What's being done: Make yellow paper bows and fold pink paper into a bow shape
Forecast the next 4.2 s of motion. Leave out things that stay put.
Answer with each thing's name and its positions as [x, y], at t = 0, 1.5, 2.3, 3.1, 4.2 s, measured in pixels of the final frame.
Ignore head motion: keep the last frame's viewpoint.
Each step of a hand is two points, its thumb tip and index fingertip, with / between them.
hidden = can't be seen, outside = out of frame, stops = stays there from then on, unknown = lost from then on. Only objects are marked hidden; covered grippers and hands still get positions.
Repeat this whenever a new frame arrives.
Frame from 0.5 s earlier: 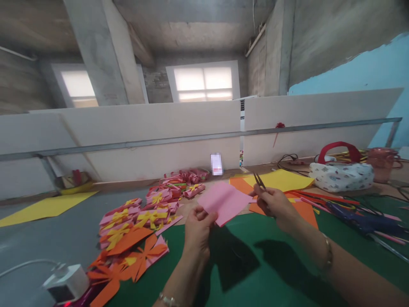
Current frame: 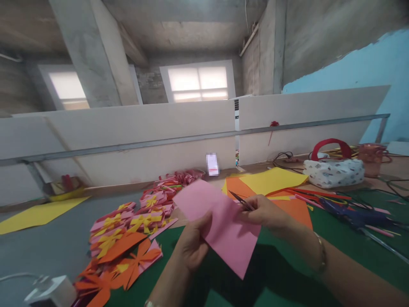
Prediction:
pink paper sheet: [219, 222] [189, 211] [199, 209] [202, 209] [204, 212]
pink-handled thread snips: [243, 203] [243, 207] [231, 205] stops
left hand: [213, 210]/[214, 206] [188, 205]/[191, 199] [200, 209]/[199, 201] [203, 209]/[203, 203] [204, 210]/[204, 204]
right hand: [234, 216]/[240, 220] [241, 198]/[240, 221] [232, 208]/[233, 222] [231, 207]/[232, 221] [231, 207]/[235, 223]

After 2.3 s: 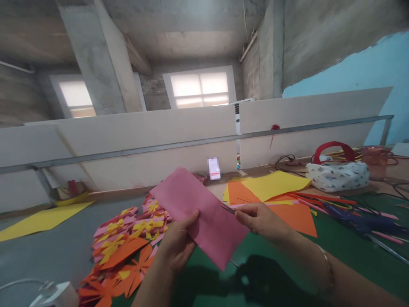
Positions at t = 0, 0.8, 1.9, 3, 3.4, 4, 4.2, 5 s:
pink paper sheet: [201, 214] [204, 214] [206, 217] [209, 220] [209, 220] [212, 222] stops
left hand: [201, 214]/[201, 206] [205, 214]/[205, 208] [206, 215]/[205, 209] [210, 218]/[208, 212] [210, 218]/[208, 213] [214, 220]/[213, 214] [216, 220]/[216, 215] [220, 220]/[219, 216]
right hand: [233, 214]/[235, 228] [232, 213]/[233, 227] [232, 212]/[236, 228] [231, 214]/[235, 227] [232, 213]/[238, 227] [232, 213]/[247, 227] stops

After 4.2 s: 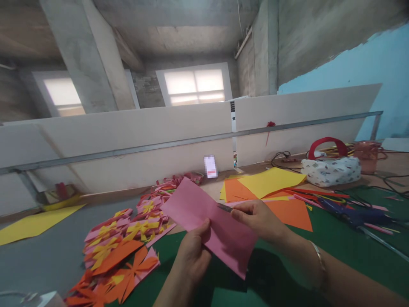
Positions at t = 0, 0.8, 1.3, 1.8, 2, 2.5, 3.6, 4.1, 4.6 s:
pink paper sheet: [210, 223] [210, 223] [213, 225] [214, 226] [215, 227] [218, 228] [190, 217] [177, 213] hidden
pink-handled thread snips: [227, 209] [227, 208] [227, 209] [227, 209] [227, 209] [260, 182] [245, 202] hidden hidden
left hand: [212, 220]/[212, 214] [217, 219]/[216, 215] [219, 221]/[217, 218] [221, 222]/[219, 220] [222, 222]/[221, 219] [221, 221]/[217, 219] [188, 211]/[190, 206] [167, 211]/[173, 204] unknown
right hand: [228, 213]/[242, 225] [229, 212]/[243, 225] [229, 213]/[243, 224] [228, 212]/[234, 226] [229, 212]/[237, 226] [248, 184]/[250, 192] [239, 212]/[246, 216] outside unknown

